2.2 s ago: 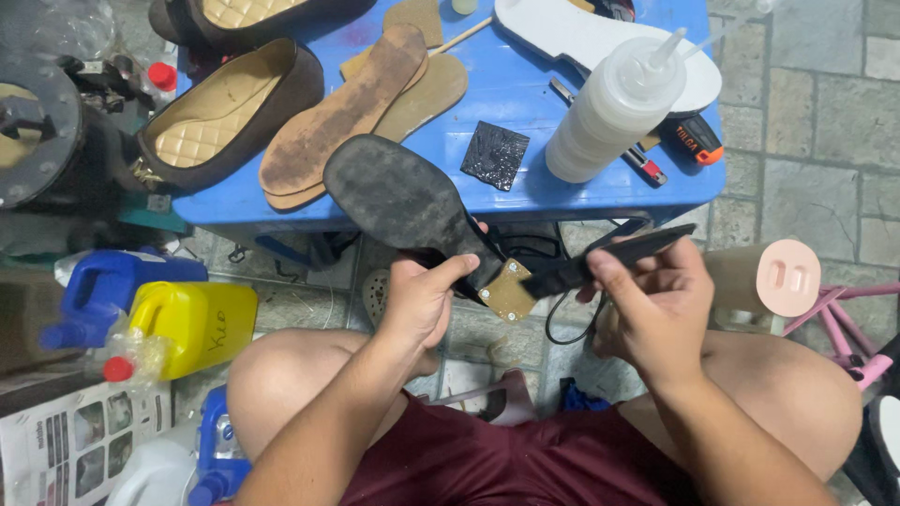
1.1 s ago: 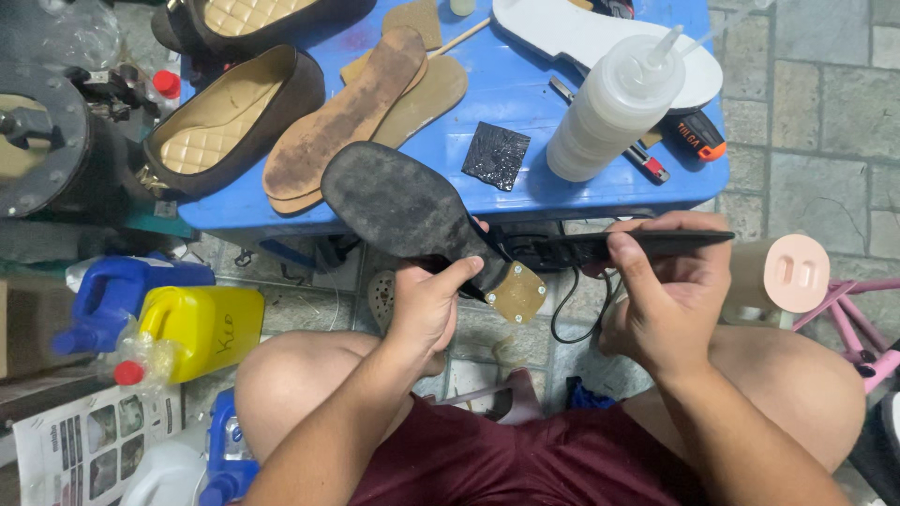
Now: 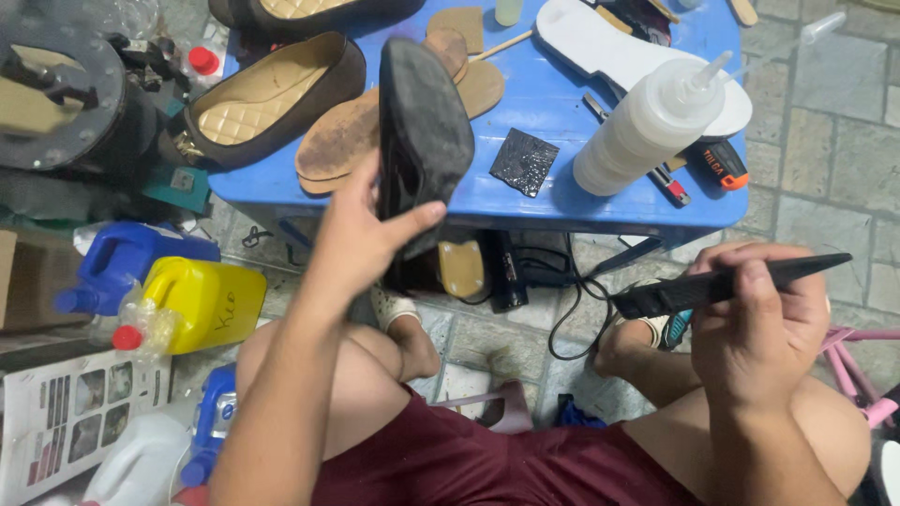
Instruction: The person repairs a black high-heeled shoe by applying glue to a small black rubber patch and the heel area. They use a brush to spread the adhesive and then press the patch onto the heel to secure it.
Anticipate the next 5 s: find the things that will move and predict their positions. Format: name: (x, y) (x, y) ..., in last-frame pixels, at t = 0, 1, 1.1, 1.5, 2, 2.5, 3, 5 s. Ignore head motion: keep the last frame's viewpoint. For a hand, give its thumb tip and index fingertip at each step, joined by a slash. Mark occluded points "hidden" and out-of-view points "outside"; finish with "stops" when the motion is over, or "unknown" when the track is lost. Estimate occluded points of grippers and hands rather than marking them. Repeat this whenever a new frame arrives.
black high-heeled shoe: (422, 162) (396, 120) (397, 120) (400, 114) (401, 113) (397, 112) (395, 112) (405, 110)
black-handled brush: (728, 284) (671, 287) (668, 288) (665, 288) (669, 289) (676, 293) (701, 269) (723, 60)
left hand: (438, 212)/(414, 149) (412, 156)/(381, 97) (416, 153)/(385, 103) (420, 149)/(383, 114) (422, 149)/(377, 105) (418, 147)/(374, 106) (405, 131)/(361, 80) (428, 137)/(398, 93)
right hand: (753, 270)/(739, 275) (686, 279)/(675, 269) (682, 279)/(672, 269) (678, 278)/(664, 269) (679, 282)/(665, 272) (686, 286)/(667, 276) (724, 262)/(708, 253) (810, 238)/(876, 208)

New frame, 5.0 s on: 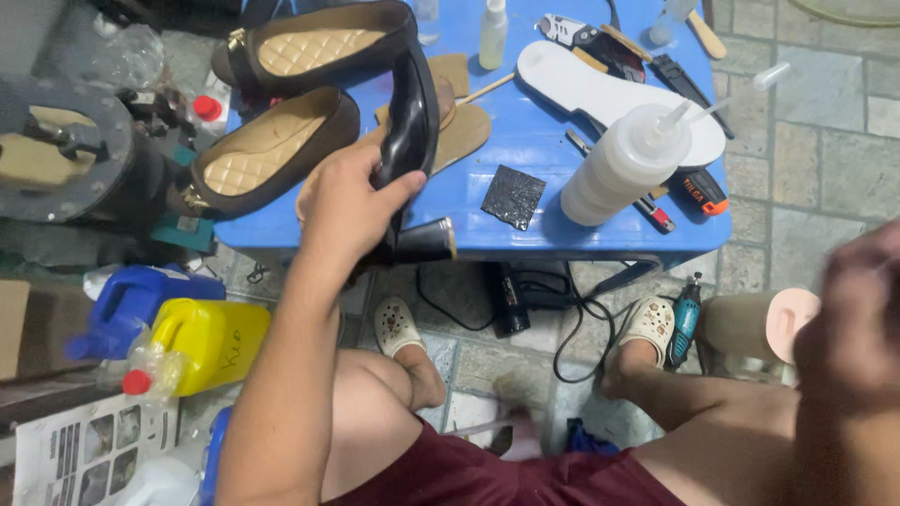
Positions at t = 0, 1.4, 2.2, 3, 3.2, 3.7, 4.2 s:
black high-heeled shoe: (405, 152) (483, 286) (474, 299) (472, 290) stops
left hand: (427, 175)/(398, 136) (545, 337)/(551, 304) (542, 334)/(544, 307) (530, 320)/(535, 303) (529, 316)/(534, 301) (527, 313)/(535, 300) (521, 308)/(525, 303)
right hand: (789, 258)/(844, 229) (585, 362)/(579, 290) (581, 360)/(565, 291) (604, 330)/(556, 295) (604, 329)/(555, 296) (602, 325)/(554, 296) (598, 326)/(550, 301)

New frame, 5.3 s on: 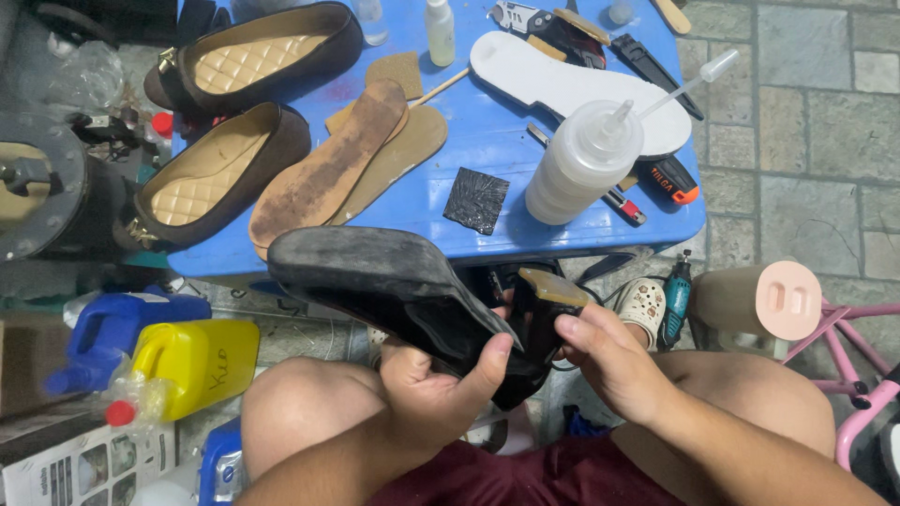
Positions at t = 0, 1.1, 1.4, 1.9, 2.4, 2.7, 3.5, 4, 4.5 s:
black high-heeled shoe: (429, 306) (448, 317) (443, 299) (452, 310) (452, 344) (446, 344) (435, 307) (346, 172) (355, 166)
left hand: (506, 343)/(501, 317) (528, 368)/(518, 348) (516, 344)/(508, 331) (507, 336)/(510, 310) (541, 384)/(537, 339) (534, 384)/(523, 334) (505, 361)/(499, 344) (339, 224)/(346, 196) (354, 184)/(357, 172)
right hand: (566, 318)/(521, 296) (556, 312)/(513, 300) (571, 303)/(519, 293) (559, 312)/(529, 285) (548, 330)/(519, 284) (546, 336)/(520, 291) (544, 343)/(511, 305) (549, 401)/(527, 337) (544, 402)/(526, 337)

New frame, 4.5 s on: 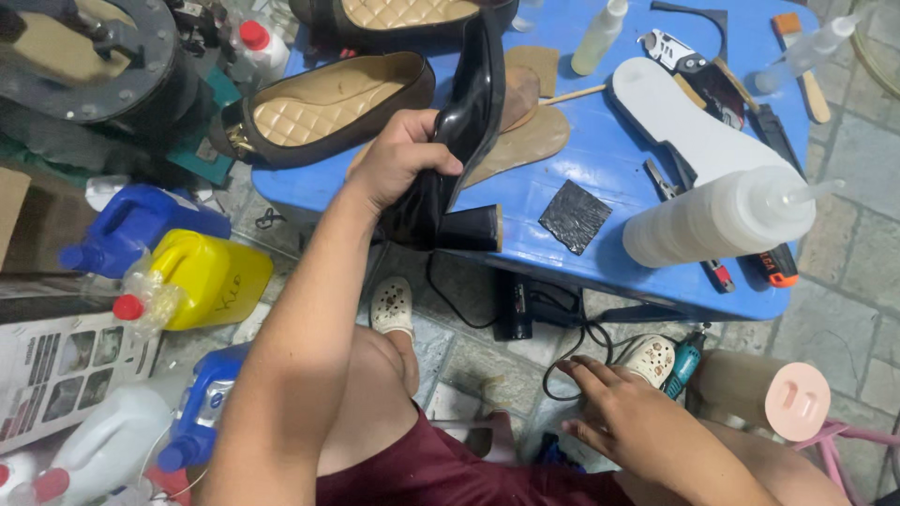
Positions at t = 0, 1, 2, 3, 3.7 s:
black high-heeled shoe: (457, 148) (471, 122) (456, 152) stops
small black rubber patch: (574, 216) (574, 216) (578, 220) (628, 327) (625, 330)
left hand: (452, 165)/(459, 154) (490, 254)/(488, 205) (584, 260)/(566, 183) (616, 364)/(673, 287) (604, 370)/(664, 291)
right hand: (567, 427)/(562, 359) (572, 432)/(563, 361) (577, 440)/(565, 364) (628, 344)/(623, 319) (623, 340)/(621, 314)

